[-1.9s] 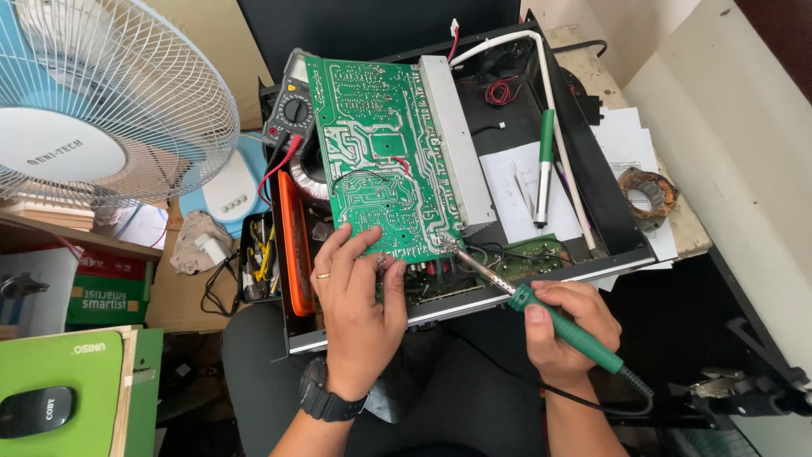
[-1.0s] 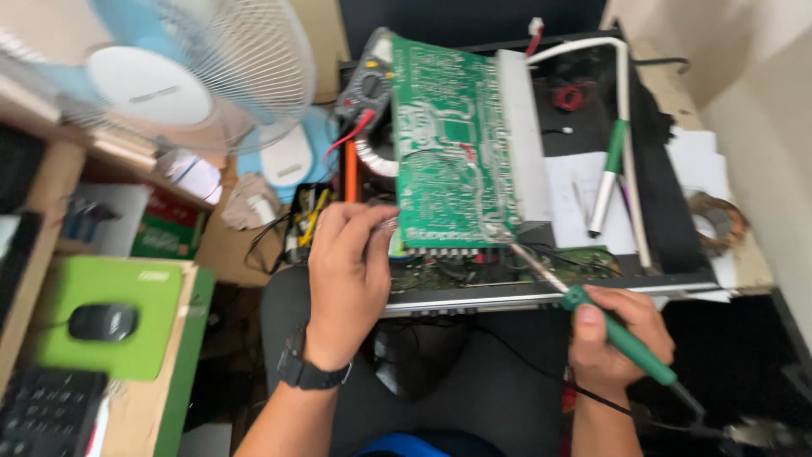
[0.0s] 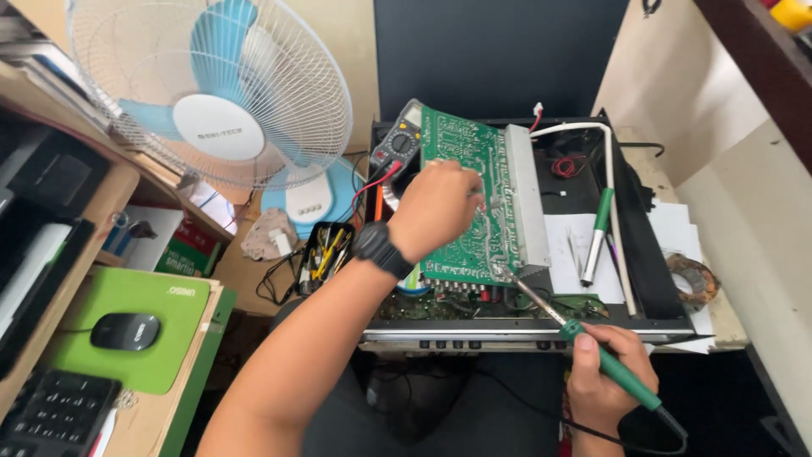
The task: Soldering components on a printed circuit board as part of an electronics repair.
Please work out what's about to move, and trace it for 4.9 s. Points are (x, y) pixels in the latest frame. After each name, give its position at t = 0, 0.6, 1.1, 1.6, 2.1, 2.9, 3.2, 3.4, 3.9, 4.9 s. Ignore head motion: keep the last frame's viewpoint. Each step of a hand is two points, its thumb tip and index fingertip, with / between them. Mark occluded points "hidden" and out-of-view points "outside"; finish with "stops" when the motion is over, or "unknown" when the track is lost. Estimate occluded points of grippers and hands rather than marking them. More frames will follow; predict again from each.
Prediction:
green-handled soldering iron: (572, 331) (704, 360) (697, 365) (639, 358) (565, 341) (556, 341) stops
metal tweezers: (574, 251) (574, 251) (565, 230) (557, 206) (498, 228) (501, 236) stops
left hand: (479, 194)/(472, 202) (567, 241)/(555, 247) (556, 231)/(556, 233) (541, 211)/(553, 189) (496, 241)/(480, 246) (500, 241)/(496, 244) (499, 242)/(495, 246) stops
right hand: (587, 331)/(588, 330) (727, 376)/(727, 370) (716, 380)/(716, 377) (660, 370)/(657, 363) (578, 345)/(575, 342) (566, 343)/(571, 341) (563, 343)/(570, 341) (564, 345)/(569, 342) (558, 344)/(566, 341) (563, 348)/(567, 344)

